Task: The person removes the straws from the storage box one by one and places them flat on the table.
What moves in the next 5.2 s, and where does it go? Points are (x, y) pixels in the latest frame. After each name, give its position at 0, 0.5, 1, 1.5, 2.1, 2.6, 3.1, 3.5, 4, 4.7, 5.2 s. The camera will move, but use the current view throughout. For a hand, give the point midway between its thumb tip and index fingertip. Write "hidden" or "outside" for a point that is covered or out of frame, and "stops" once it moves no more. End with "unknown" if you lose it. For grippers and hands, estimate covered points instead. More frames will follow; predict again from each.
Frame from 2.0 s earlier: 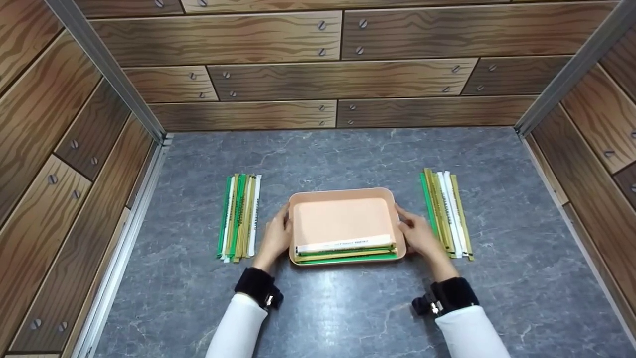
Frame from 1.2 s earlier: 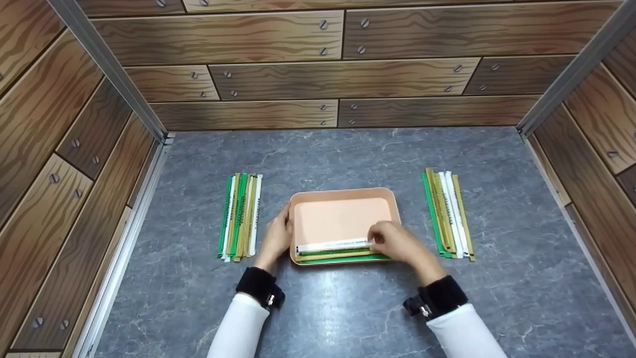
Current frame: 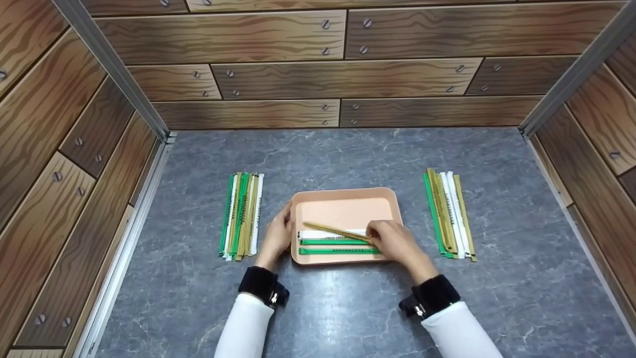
gold wrapped straw: (344, 233) (364, 207) (427, 185) (451, 206) (444, 201) hidden hidden hidden hidden hidden hidden
gold wrapped straw: (346, 237) (346, 237) (346, 237) (346, 237) (346, 237) (346, 237) (347, 236) (346, 231) (383, 190) (445, 202) (443, 207)
right hand: (375, 242) (386, 222) (438, 214) (461, 223) (427, 214) (376, 243) (375, 244) (376, 242) (402, 221) (456, 220) (451, 217)

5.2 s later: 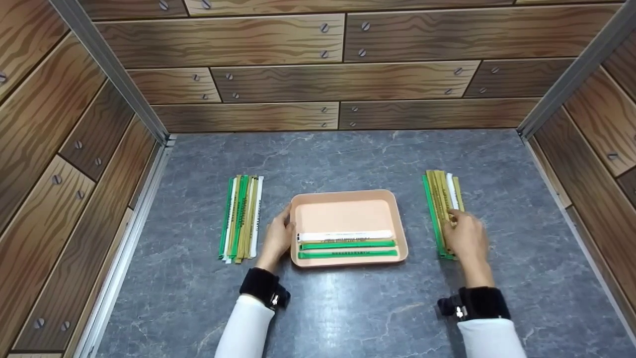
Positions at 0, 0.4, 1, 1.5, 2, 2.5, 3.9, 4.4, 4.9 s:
green wrapped straw: (347, 245) (347, 245) (347, 245) (343, 245) (341, 247) (363, 199) (425, 207) stops
right hand: (450, 218) (400, 232) (378, 250) (376, 246) (377, 246) (388, 225) (447, 217) (386, 235) (375, 251)

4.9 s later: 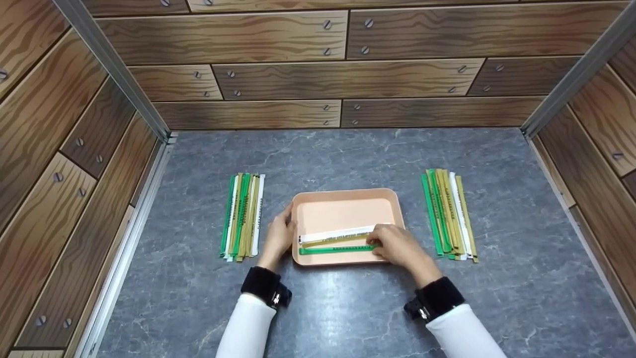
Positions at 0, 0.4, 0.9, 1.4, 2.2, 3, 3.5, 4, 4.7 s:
green wrapped straw: (347, 249) (346, 249) (344, 236) (404, 174) (464, 200) (457, 209) stops
white wrapped straw: (344, 233) (344, 233) (344, 233) (344, 233) (344, 233) (344, 233) (344, 233) (344, 233) (355, 199)
right hand: (376, 250) (377, 248) (378, 243) (422, 210) (472, 222) (419, 216) (381, 230) (383, 235) (386, 224)

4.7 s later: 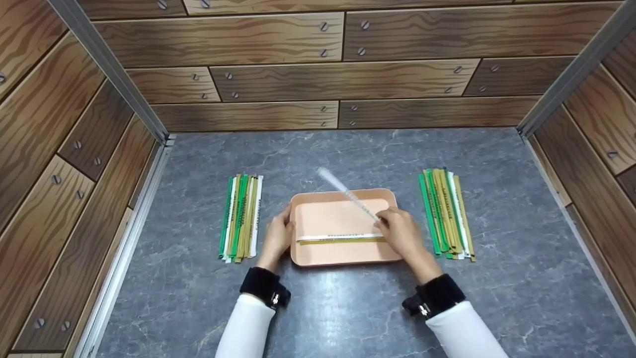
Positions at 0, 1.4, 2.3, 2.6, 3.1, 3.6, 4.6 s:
white wrapped straw: (353, 199) (444, 203) (445, 208) (445, 208) (445, 208) (445, 208) hidden
white wrapped straw: (343, 237) (343, 237) (343, 237) (342, 240) (340, 220) (363, 200) (446, 200)
right hand: (384, 224) (447, 219) (375, 238) (375, 239) (375, 235) (390, 227) (457, 224)

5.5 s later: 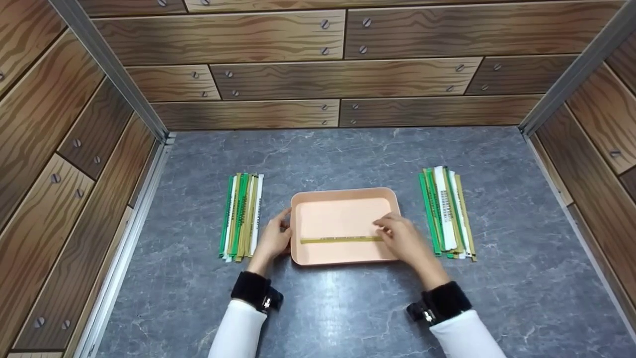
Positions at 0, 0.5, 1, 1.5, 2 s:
gold wrapped straw: (347, 240) (347, 240) (346, 239) (346, 230) (370, 194)
right hand: (383, 231) (376, 241) (377, 239) (382, 237) (395, 224)

